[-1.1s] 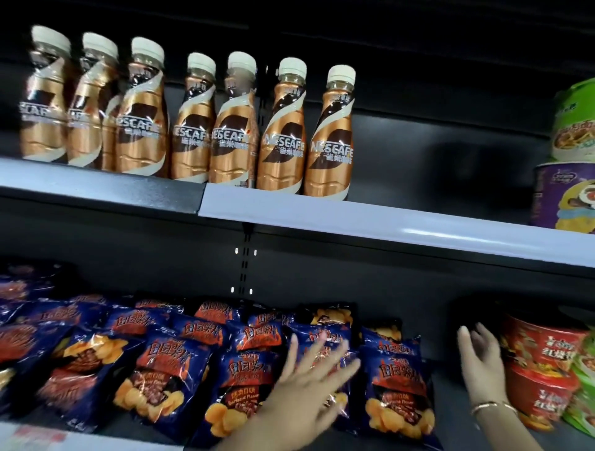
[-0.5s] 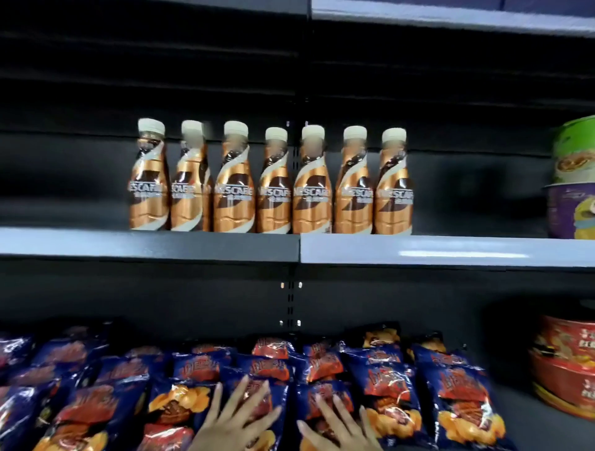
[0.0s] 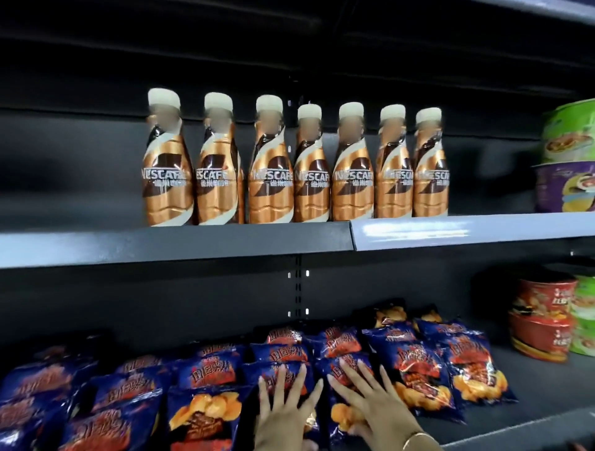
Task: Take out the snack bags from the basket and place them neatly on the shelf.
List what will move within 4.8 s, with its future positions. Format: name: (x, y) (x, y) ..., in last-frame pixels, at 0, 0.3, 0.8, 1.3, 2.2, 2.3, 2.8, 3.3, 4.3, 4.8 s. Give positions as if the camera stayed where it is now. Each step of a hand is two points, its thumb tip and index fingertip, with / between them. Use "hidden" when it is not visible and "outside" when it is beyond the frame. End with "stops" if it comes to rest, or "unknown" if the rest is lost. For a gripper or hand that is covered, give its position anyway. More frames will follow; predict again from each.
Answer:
blue chip bag: (107, 431) (107, 431) (111, 433) (115, 435) (100, 444) stops
blue chip bag: (205, 421) (205, 421) (214, 413) (221, 407) (225, 399) stops
left hand: (318, 442)/(326, 376) (300, 426)/(309, 369) unknown

